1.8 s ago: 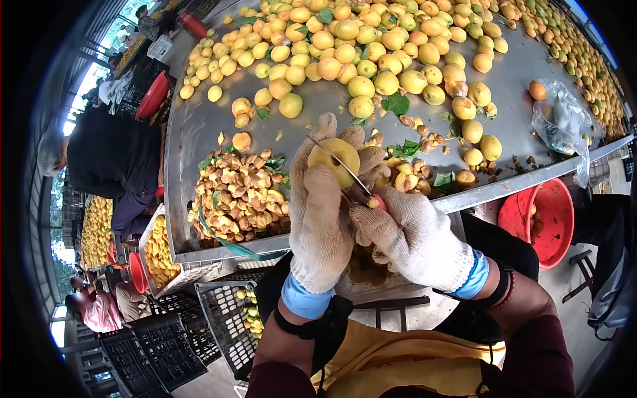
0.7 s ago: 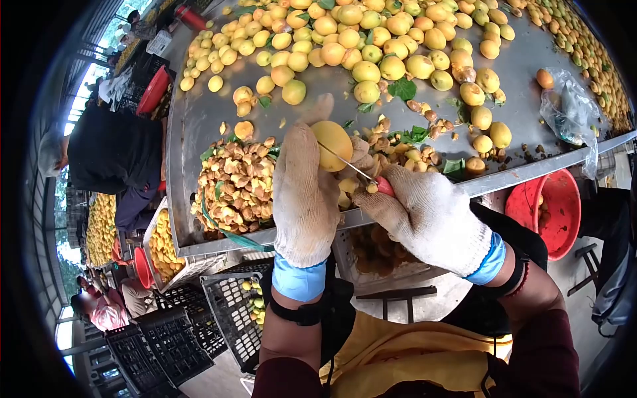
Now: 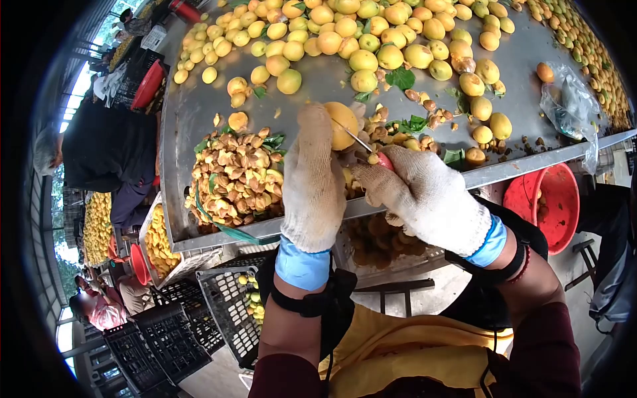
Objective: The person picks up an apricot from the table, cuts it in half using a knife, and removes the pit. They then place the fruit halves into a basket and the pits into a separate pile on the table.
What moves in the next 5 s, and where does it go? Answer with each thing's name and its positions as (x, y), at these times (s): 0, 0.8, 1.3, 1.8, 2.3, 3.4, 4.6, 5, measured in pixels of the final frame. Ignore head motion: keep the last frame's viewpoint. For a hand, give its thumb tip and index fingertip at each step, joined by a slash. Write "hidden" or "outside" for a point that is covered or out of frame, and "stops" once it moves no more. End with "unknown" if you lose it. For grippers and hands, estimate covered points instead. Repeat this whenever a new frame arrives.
curved knife with red handle: (370, 152) (366, 164) (374, 159) (364, 160) (396, 149) (393, 118) (531, 68) (490, 61)
yellow-orange apricot: (336, 125) (340, 142) (339, 133) (332, 135) (313, 139) (374, 177) (408, 174) (398, 176)
left hand: (352, 129)/(338, 102) (308, 126)/(360, 120) (324, 118)/(339, 114) (297, 111)/(347, 112) (290, 121)/(326, 110) (381, 167)/(375, 119) (400, 145)/(409, 136) (390, 139)/(393, 125)
right hand: (365, 179)/(377, 178) (357, 183)/(375, 187) (368, 182)/(384, 181) (356, 180)/(376, 183) (392, 174)/(386, 184) (385, 152)/(371, 152) (509, 32)/(478, 89) (462, 53)/(406, 73)

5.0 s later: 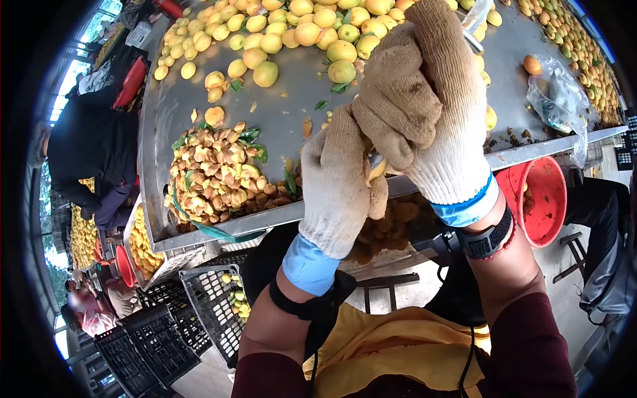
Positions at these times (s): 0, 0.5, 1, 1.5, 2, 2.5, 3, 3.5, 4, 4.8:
curved knife with red handle: (470, 38) (398, 36) (370, 89) (426, 60) (428, 64) (375, 122) (353, 154) (348, 171) (346, 182) (362, 192)
yellow-orange apricot: (373, 167) (328, 111) (360, 159) (395, 218) hidden hidden hidden hidden hidden hidden
green-yellow apricot: (266, 74) (266, 74) (266, 74) (266, 74) (267, 70) (283, 129) (270, 123) (271, 138) (274, 145) (308, 164)
left hand: (364, 128)/(368, 114) (301, 83)/(340, 84) (291, 104)/(309, 97) (319, 166)/(334, 141) (279, 74)/(252, 69) (318, 163)/(261, 84) (301, 152)/(246, 89) (302, 165)/(256, 93) (266, 152)/(271, 93) (331, 184)/(300, 125)
right hand: (438, 29)/(376, 53) (358, 56)/(365, 67) (368, 112)/(366, 92) (409, 71)/(396, 77) (413, 68)/(405, 81) (363, 142)/(347, 155) (340, 178)/(340, 187) (340, 195)/(354, 185) (329, 208)/(346, 189) (339, 225)/(357, 220)

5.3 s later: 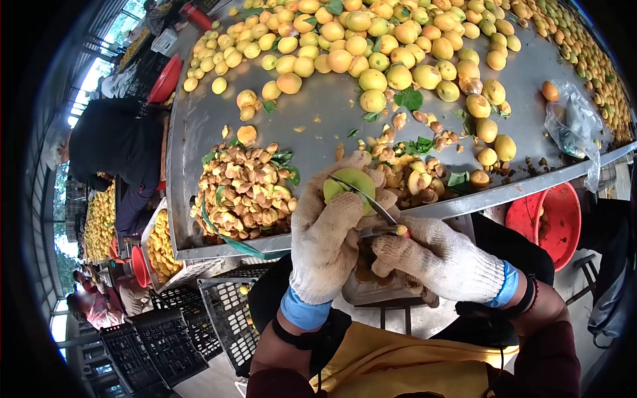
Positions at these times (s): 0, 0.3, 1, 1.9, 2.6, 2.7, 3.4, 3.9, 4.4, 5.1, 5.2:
curved knife with red handle: (395, 225) (388, 226) (376, 224) (384, 204) (378, 217) (373, 220) (372, 216) (413, 163) (370, 169) stops
green-yellow apricot: (349, 191) (352, 188) (351, 192) (349, 185) (349, 205) (342, 206) (340, 201) (280, 187) (346, 223) (355, 202) (326, 203)
left hand: (345, 188)/(353, 160) (352, 198)/(355, 155) (318, 180)/(362, 161) (306, 162)/(366, 149) (301, 171)/(363, 157) (298, 172)/(358, 157) (285, 167)/(357, 159) (221, 180)/(292, 146) (320, 202)/(350, 171) (349, 198)/(344, 168) (324, 185)/(289, 156)
right hand: (379, 246)/(384, 262) (371, 249)/(384, 268) (360, 243)/(370, 236) (369, 215)/(383, 255) (358, 233)/(382, 278) (348, 231)/(376, 278) (353, 232)/(377, 280) (393, 184)/(394, 199) (346, 198)/(343, 206) (334, 208)/(330, 207) (337, 205)/(333, 211)

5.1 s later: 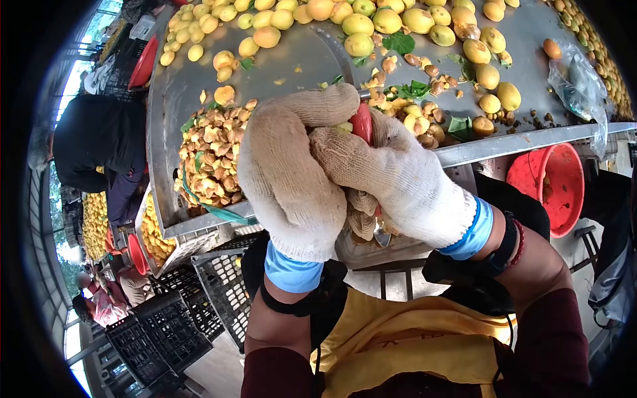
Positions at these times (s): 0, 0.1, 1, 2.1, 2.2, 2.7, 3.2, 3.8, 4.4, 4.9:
curved knife with red handle: (358, 99) (358, 102) (587, 43) (521, 28) (512, 47) (458, 4) (448, 14) (463, 14) (515, 1) outside
green-yellow apricot: (336, 134) (301, 140) (336, 146) (393, 165) (393, 165) (395, 165) (397, 157) (388, 156) (371, 127) hidden
left hand: (330, 133)/(322, 98) (301, 125)/(256, 93) (230, 106)/(360, 86) (377, 116)/(354, 85) (376, 109)/(362, 82) (405, 133)/(380, 91) (353, 91)/(371, 88) (363, 90)/(393, 89) (366, 116)/(349, 95) (389, 100)/(357, 67)
right hand: (311, 147)/(308, 149) (314, 142)/(311, 153) (563, 17)/outside (496, 33)/outside (498, 11)/outside outside/(352, 41) (380, 3)/(353, 21) (440, 11)/(395, 19) outside outside

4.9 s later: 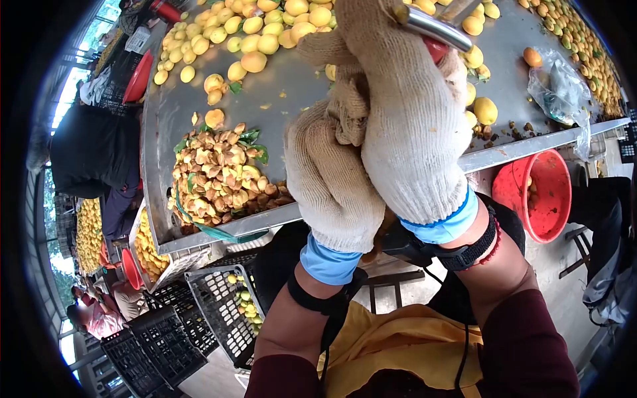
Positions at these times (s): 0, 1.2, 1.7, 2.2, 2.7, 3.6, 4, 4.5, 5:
curved knife with red handle: (438, 30) (322, 136) (332, 167) (350, 136) (418, 111) (524, 55) (540, 64) (531, 68) (537, 64)
green-yellow apricot: hidden (288, 146) (298, 142) (308, 138) (279, 164) hidden hidden hidden hidden
small heap of apricot pits and scraps: (368, 148) (368, 148) (368, 148) (368, 148) (368, 148) (368, 148) (356, 152) (370, 153) (389, 152)
left hand: (352, 133)/(325, 103) (218, 127)/(287, 99) (259, 117)/(315, 117) (250, 131)/(307, 109) (224, 135)/(297, 117) (374, 112)/(375, 95) (338, 172)/(336, 122) (380, 136)/(376, 129) (450, 120)/(440, 99)
right hand: (382, 33)/(331, 15) (304, 157)/(292, 120) (323, 174)/(302, 141) (314, 150)/(322, 121) (391, 138)/(382, 131) (502, 49)/(481, 46) (521, 56)/(497, 49) (509, 64)/(491, 61) (518, 56)/(496, 53)

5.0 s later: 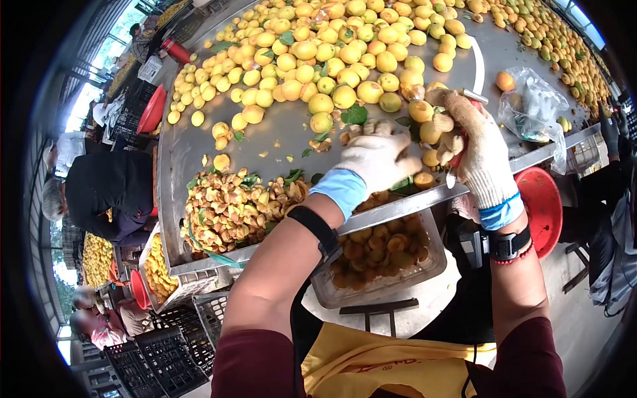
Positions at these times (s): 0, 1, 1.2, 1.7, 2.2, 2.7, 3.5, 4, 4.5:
curved knife with red handle: (476, 98) (447, 103) (472, 92) (474, 102) (420, 127) (379, 171) (355, 184) (355, 176) (345, 157)
yellow apricot with brown blemish: (321, 122) (320, 120) (321, 128) (331, 154) (361, 157) (336, 166) (325, 184) (303, 164) (265, 156)
left hand: (411, 161)/(405, 142) (327, 114)/(307, 119) (325, 129)/(315, 122) (336, 165)/(328, 134) (362, 151)/(375, 121) (307, 166)/(329, 135) (314, 196)/(298, 142) (300, 181)/(265, 120) (225, 160)/(262, 134)
right hand: (454, 96)/(436, 97) (433, 104)/(410, 114) (456, 92)/(439, 97) (459, 104)/(437, 109) (418, 138)/(405, 152) (369, 183)/(374, 200) (329, 202)/(344, 198) (354, 179)/(338, 196) (335, 172)/(347, 181)

